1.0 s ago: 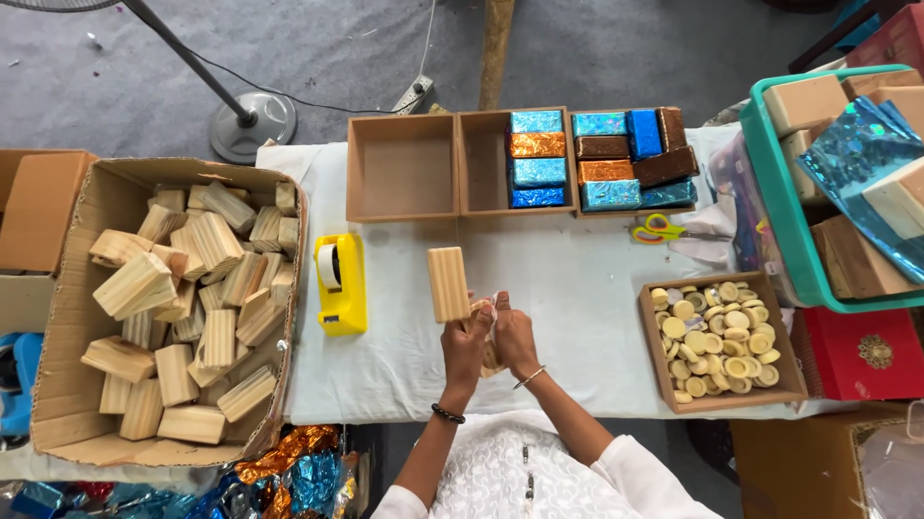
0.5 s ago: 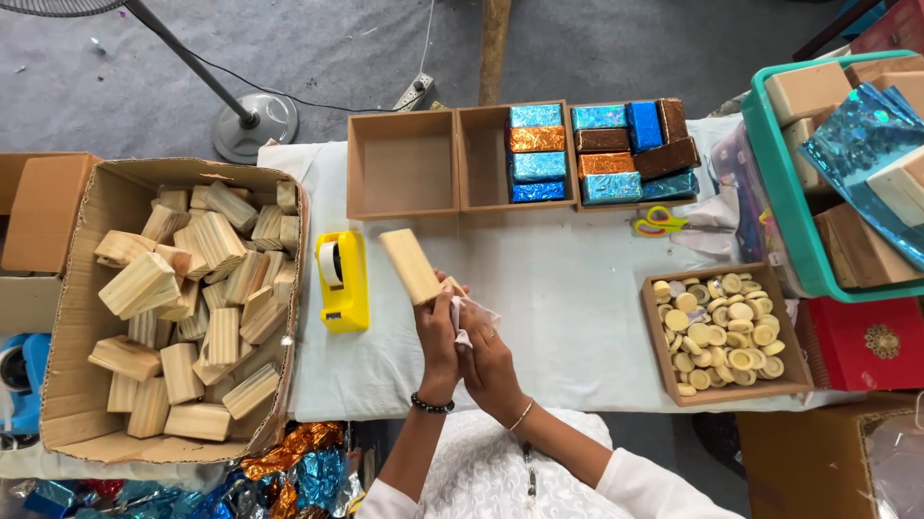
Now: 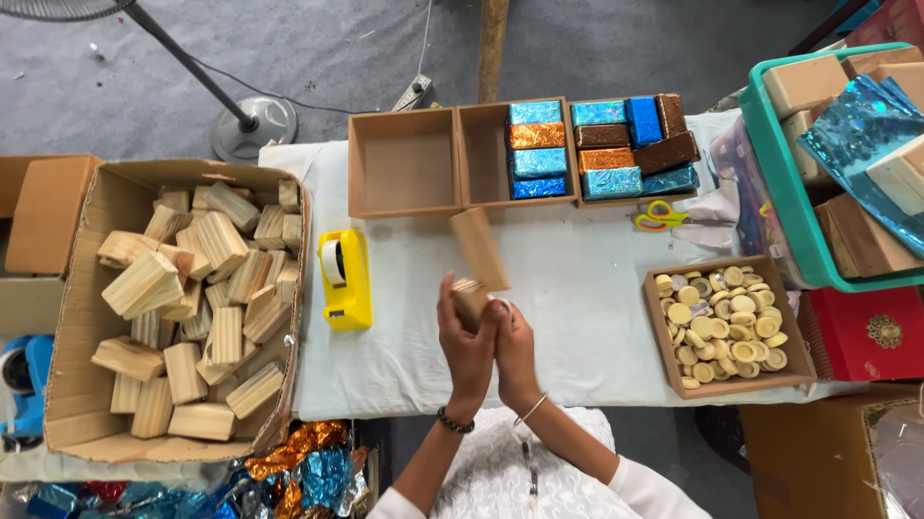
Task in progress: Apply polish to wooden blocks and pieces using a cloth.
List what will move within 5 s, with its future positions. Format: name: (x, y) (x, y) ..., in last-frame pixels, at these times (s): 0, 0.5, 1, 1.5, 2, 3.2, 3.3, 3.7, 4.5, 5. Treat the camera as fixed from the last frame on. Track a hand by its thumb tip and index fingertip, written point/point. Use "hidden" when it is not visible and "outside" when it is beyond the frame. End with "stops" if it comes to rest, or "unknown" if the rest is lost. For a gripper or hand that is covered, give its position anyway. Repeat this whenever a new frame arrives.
wooden block box with swivel lid: (474, 281) (474, 278) (482, 291) (499, 286) (529, 349) (498, 312) (496, 318) (513, 333) (488, 316) (484, 319)
small white polishing cloth: (502, 307) (470, 338) (481, 362) (542, 261) (514, 310) (523, 330) (521, 332) (552, 287) (507, 302) (496, 300)
left hand: (486, 301)/(446, 278) (445, 270)/(483, 274) (469, 283)/(502, 294) (474, 297)/(478, 263) (512, 358)/(520, 364) (509, 336)/(494, 311) (506, 342)/(493, 320) (514, 360)/(507, 333) (479, 320)/(483, 312) (480, 319)/(483, 318)
right hand: (501, 306)/(486, 312) (483, 342)/(483, 330) (468, 386)/(468, 380) (561, 293)/(543, 260) (482, 349)/(483, 332) (510, 296)/(496, 300) (504, 303)/(496, 308) (544, 283)/(544, 278) (508, 310)/(512, 296) (498, 305)/(499, 298)

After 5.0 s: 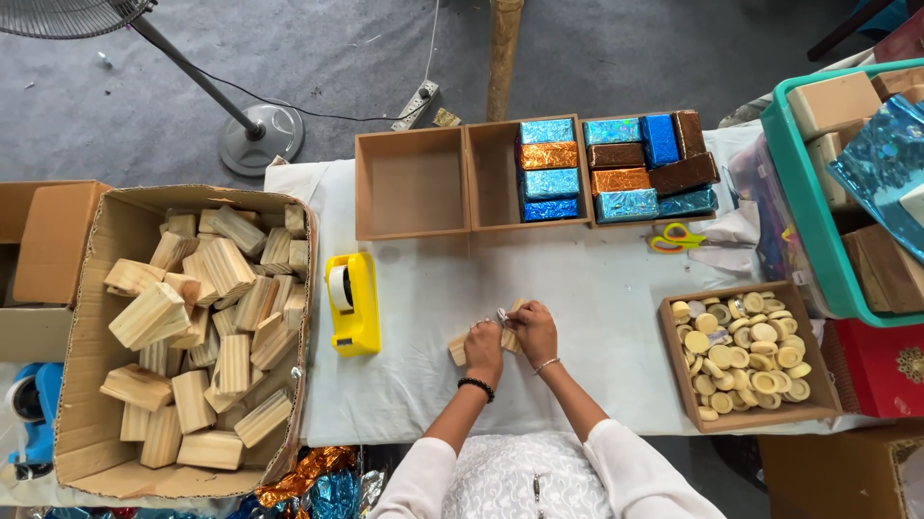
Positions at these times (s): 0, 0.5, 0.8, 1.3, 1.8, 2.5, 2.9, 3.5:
small white polishing cloth: (504, 316) (508, 300) (500, 318) (506, 289) (497, 307) (509, 290) (504, 298) (506, 332)
right hand: (506, 321)/(507, 313) (512, 300)/(512, 299) (506, 323)/(508, 319) (514, 290)/(512, 277) (505, 321)/(501, 300) (509, 302)/(514, 276) (510, 312)/(512, 289) (511, 336)/(509, 329)

